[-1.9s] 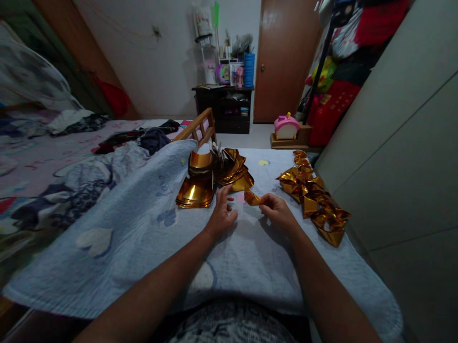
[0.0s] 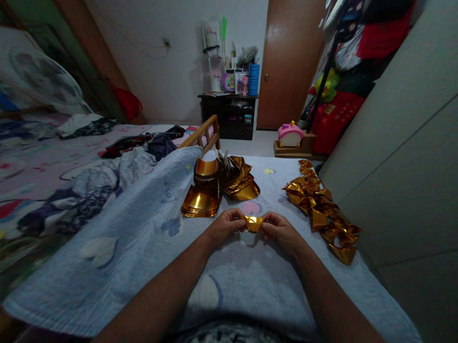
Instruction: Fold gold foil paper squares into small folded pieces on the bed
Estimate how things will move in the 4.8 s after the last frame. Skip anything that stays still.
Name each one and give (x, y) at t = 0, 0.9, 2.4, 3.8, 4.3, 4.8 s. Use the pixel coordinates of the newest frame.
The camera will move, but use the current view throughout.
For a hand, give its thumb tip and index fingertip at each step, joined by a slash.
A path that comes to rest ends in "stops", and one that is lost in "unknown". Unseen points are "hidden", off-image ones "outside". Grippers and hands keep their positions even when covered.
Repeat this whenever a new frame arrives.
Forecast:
small folded gold foil ingot: (253, 224) (253, 224) (310, 183) hidden hidden hidden
gold foil sheet with white back: (201, 202) (201, 202) (199, 199) (207, 195) (250, 214) (251, 221)
left hand: (247, 223)/(244, 223) (247, 223)/(243, 223) (221, 203)/(217, 191) (213, 199)/(213, 199) (242, 229)/(246, 226) (245, 224)/(244, 227)
right hand: (260, 225)/(262, 224) (259, 224)/(263, 225) (299, 203)/(311, 192) (276, 210)/(280, 201) (265, 227)/(259, 211) (262, 227)/(262, 231)

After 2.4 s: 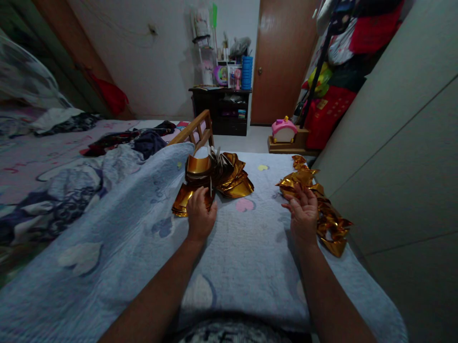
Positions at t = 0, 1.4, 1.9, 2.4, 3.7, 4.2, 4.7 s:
gold foil sheet with white back: (190, 198) (199, 194) (243, 212) (245, 219) (256, 217) (247, 221) (249, 227)
left hand: (214, 202)/(210, 189) (206, 197)/(206, 197) (236, 227)/(240, 224) (239, 222)/(238, 225) (237, 219)/(242, 213) (235, 229)/(242, 220) (242, 230)/(242, 231)
right hand: (292, 199)/(304, 188) (270, 207)/(274, 197) (259, 224)/(252, 208) (256, 224)/(256, 228) (265, 214)/(266, 213) (260, 232)/(255, 227) (257, 225)/(256, 227)

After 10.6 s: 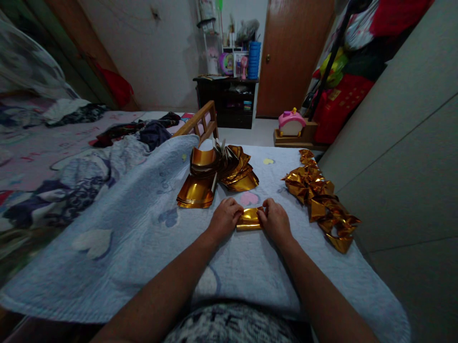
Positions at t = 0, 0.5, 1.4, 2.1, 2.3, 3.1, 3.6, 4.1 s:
gold foil sheet with white back: (248, 218) (249, 219) (248, 219) (251, 220) (252, 219) (249, 214) (247, 209) (247, 210)
left hand: (241, 212)/(244, 214) (243, 215)/(244, 219) (246, 231)/(245, 219) (245, 233)/(244, 218) (245, 232)/(245, 218) (249, 225)/(249, 223) (242, 218)/(240, 218) (243, 218)/(243, 217)
right hand: (262, 210)/(262, 207) (259, 212)/(255, 215) (245, 225)/(254, 215) (269, 224)/(268, 206) (273, 223)/(268, 206) (250, 222)/(248, 222) (260, 216)/(260, 218) (253, 218)/(254, 218)

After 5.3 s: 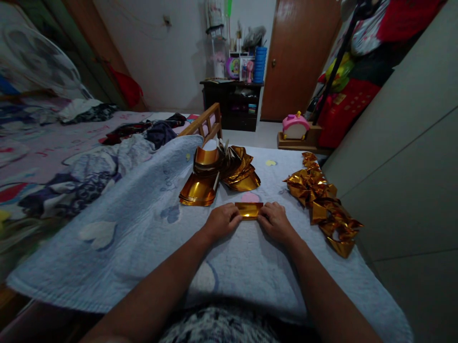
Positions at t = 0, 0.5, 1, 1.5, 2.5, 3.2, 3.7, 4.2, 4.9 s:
left hand: (240, 217)/(237, 221) (240, 214)/(237, 219) (239, 215)/(235, 219) (238, 214)/(235, 218) (247, 226)/(248, 224) (246, 227)/(249, 225) (238, 231)/(243, 227) (237, 232)/(242, 228) (232, 231)/(240, 224)
right hand: (258, 216)/(259, 219) (259, 214)/(260, 218) (260, 214)/(262, 218) (259, 215)/(262, 218) (263, 214)/(264, 213) (253, 216)/(250, 218) (248, 215)/(250, 216) (253, 216)/(255, 209) (269, 213)/(269, 204)

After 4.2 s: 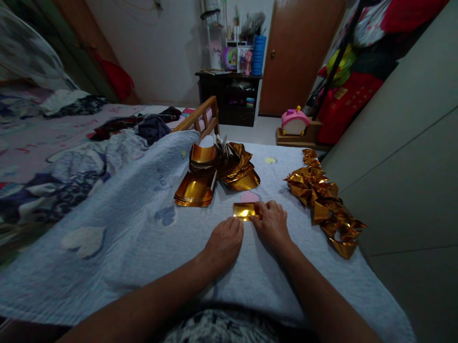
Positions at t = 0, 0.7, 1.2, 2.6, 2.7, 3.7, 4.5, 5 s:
left hand: (236, 233)/(241, 229) (231, 232)/(239, 225) (239, 230)/(240, 225) (240, 212)/(242, 214) (240, 212)/(242, 214) (237, 209)/(243, 201) (255, 227)/(254, 207) (242, 213)/(248, 211)
right hand: (252, 216)/(254, 209) (270, 212)/(269, 204) (253, 220)/(252, 219) (264, 209)/(260, 210) (264, 209)/(261, 210) (260, 216)/(265, 213) (254, 226)/(253, 213) (261, 211)/(265, 202)

